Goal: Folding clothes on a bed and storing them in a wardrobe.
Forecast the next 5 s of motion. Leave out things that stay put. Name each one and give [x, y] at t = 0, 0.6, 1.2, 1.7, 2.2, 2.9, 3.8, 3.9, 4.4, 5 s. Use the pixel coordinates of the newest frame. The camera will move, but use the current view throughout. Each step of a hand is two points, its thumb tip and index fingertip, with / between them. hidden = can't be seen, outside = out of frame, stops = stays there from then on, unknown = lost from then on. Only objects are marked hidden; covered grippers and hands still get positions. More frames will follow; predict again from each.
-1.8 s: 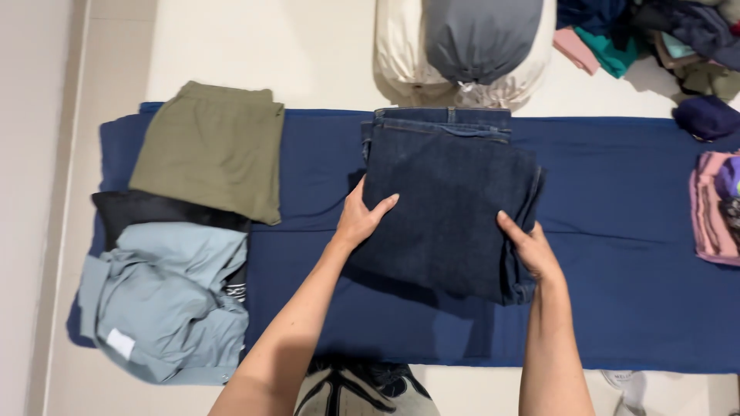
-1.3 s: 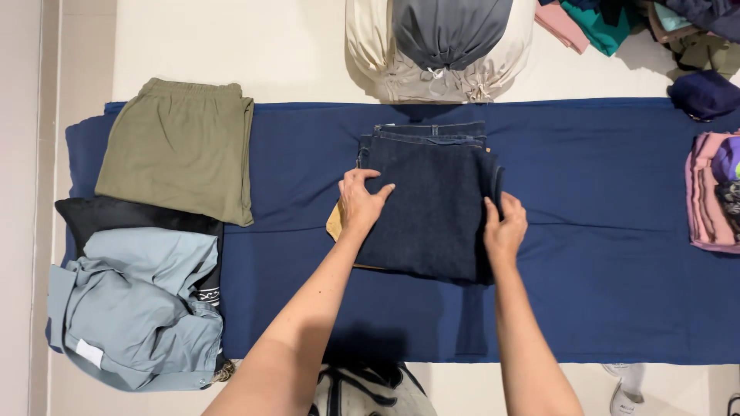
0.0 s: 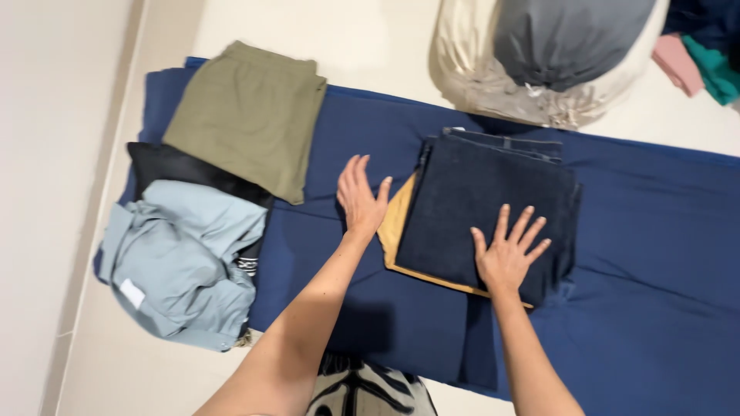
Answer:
folded olive green pants: [250, 120] [246, 121] [289, 157] [412, 180] [490, 212] [488, 211] [485, 217] [484, 220] [484, 224] [492, 223]
folded mustard and black garments: [399, 231] [399, 231] [399, 231] [399, 231] [399, 231] [399, 231] [450, 292] [447, 297] [440, 296] [441, 294]
left hand: [388, 183]/[364, 158] [285, 165]/[288, 176] [242, 218]/[304, 214] [332, 182]/[353, 178] [420, 242]/[416, 222] [434, 217]/[405, 202] [440, 202]/[421, 199] [437, 203]/[421, 206] [440, 207]/[408, 196] [420, 271]/[448, 251]
right hand: [474, 231]/[505, 207] [344, 210]/[358, 195] [337, 190]/[338, 169] [489, 203]/[486, 160] [531, 273]/[538, 252] [534, 232]/[554, 215] [536, 239]/[516, 238] [535, 242]/[514, 245] [534, 246]/[518, 244] [472, 311]/[475, 246]

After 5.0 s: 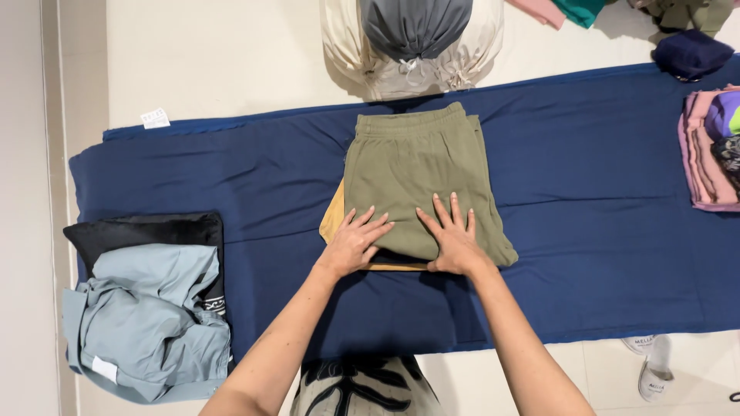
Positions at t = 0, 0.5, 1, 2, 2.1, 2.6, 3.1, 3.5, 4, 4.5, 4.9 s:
folded dark blue jeans: [395, 258] [395, 258] [395, 258] [395, 258] [395, 258] [395, 258] [431, 179] [438, 202] outside hidden hidden
folded olive green pants: [421, 185] [419, 173] [416, 167] [645, 88] [617, 120] [583, 186] stops
folded mustard and black garments: [395, 267] [395, 267] [395, 267] [395, 267] [395, 267] [395, 267] [404, 269] [399, 289] [410, 349] outside outside
left hand: [375, 250]/[392, 223] [385, 234]/[385, 211] [370, 211]/[382, 193] [561, 92]/[607, 69] [544, 148]/[583, 129] [398, 173]/[343, 155] [371, 189]/[355, 198] [369, 205]/[361, 201] [376, 238]/[372, 199] outside/[556, 338] unknown
right hand: [432, 270]/[416, 211] [462, 227]/[436, 201] [471, 228]/[456, 202] outside [723, 189]/[694, 155] [505, 199]/[516, 188] [465, 197]/[469, 202] [472, 231]/[462, 227] [581, 307]/[545, 276] outside unknown

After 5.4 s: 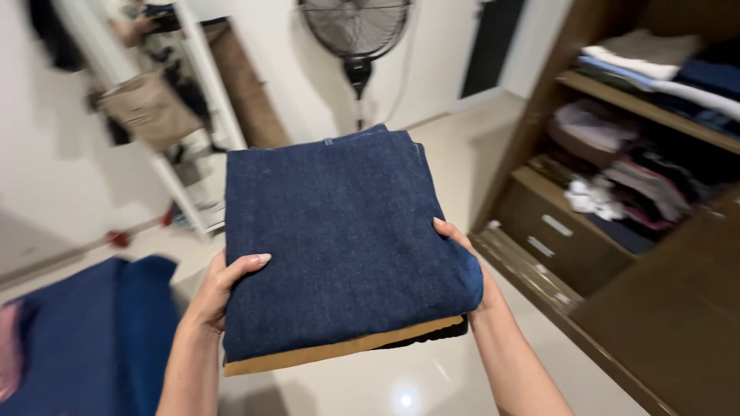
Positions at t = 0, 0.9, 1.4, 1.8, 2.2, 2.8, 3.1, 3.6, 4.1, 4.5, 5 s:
folded dark blue jeans: [345, 243] [527, 173] [542, 136] [574, 106] [618, 80] [657, 24] [661, 21] [653, 36] [645, 45] [643, 47] [637, 35]
folded mustard and black garments: [353, 346] [491, 223] [501, 171] [533, 139] [579, 113] [619, 60] [624, 56] [620, 71] [606, 93] [606, 95] [614, 54]
left hand: [261, 259]/[263, 244] [471, 147]/[472, 152] [496, 108]/[499, 120] [533, 85]/[532, 93] [584, 59]/[576, 71] [637, 2]/[622, 8] outside/[612, 4] [638, 17]/[607, 26] [658, 26]/[656, 4] [668, 42]/[666, 29] [664, 43]/[663, 29]
right hand: [436, 223]/[411, 222] [612, 206]/[589, 206] [611, 175]/[595, 177] [636, 140]/[622, 142] [679, 110]/[661, 114] [712, 43]/[695, 46] [713, 31]/[695, 40] [698, 42]/[682, 56] [693, 71]/[671, 85] [692, 75]/[674, 86] [690, 7]/[698, 6]

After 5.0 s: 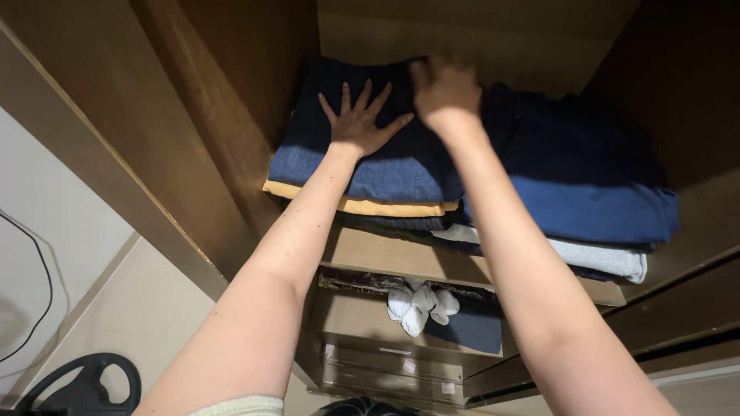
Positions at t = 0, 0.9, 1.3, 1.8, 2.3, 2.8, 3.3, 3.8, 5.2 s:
left hand: [410, 123]/[387, 86] [405, 126]/[384, 92] [405, 123]/[386, 90] [408, 123]/[385, 89] [378, 153]/[340, 113] [375, 148]/[337, 110] [378, 149]/[343, 110] [393, 167]/[370, 128] unknown
right hand: [420, 60]/[426, 51] [410, 109]/[423, 84] [410, 106]/[424, 81] [411, 109]/[427, 82] [380, 163]/[414, 126] [375, 167]/[410, 127] [374, 185]/[410, 142] [395, 243]/[413, 185] unknown

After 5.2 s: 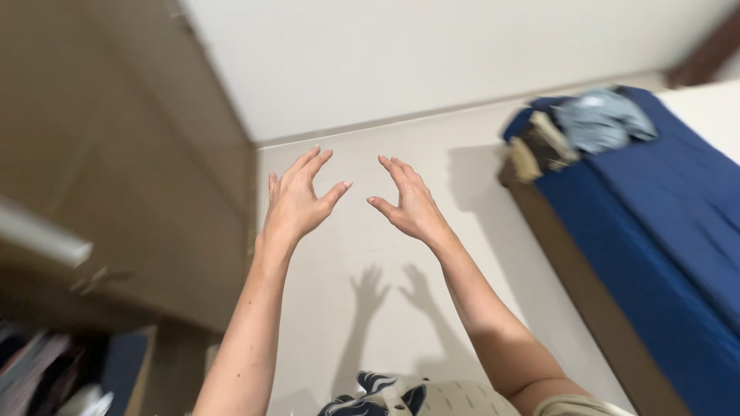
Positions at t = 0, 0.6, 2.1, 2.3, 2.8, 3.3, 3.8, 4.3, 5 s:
left hand: [350, 186]/[330, 154] [573, 201]/[567, 169] outside outside outside outside outside outside outside
right hand: [369, 202]/[383, 157] [592, 209]/[628, 180] outside outside outside outside outside outside outside

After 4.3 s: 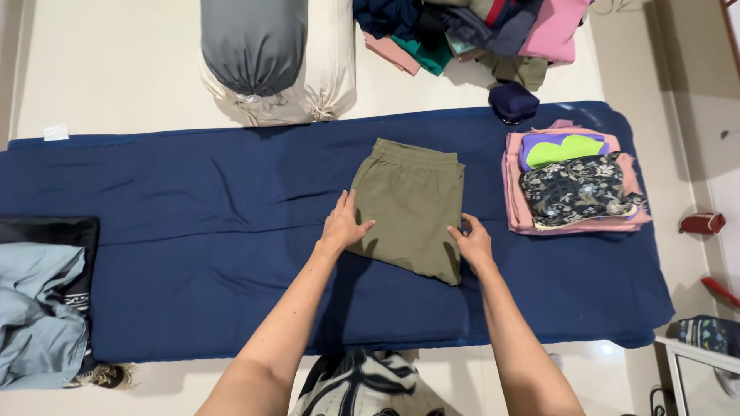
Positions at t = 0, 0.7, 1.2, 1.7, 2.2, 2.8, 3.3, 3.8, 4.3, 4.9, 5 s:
folded olive green pants: [407, 208] [409, 211] [406, 218] [387, 225] [361, 258] outside outside outside outside hidden hidden
left hand: [373, 224]/[351, 189] [374, 217]/[347, 200] [375, 204]/[375, 211] [333, 222]/[353, 226] [305, 307]/[326, 286] outside outside outside outside unknown
right hand: [449, 229]/[462, 214] [437, 223]/[460, 226] [441, 226]/[434, 231] [432, 213]/[419, 205] [404, 227]/[379, 201] [247, 400]/[224, 389] outside outside outside unknown

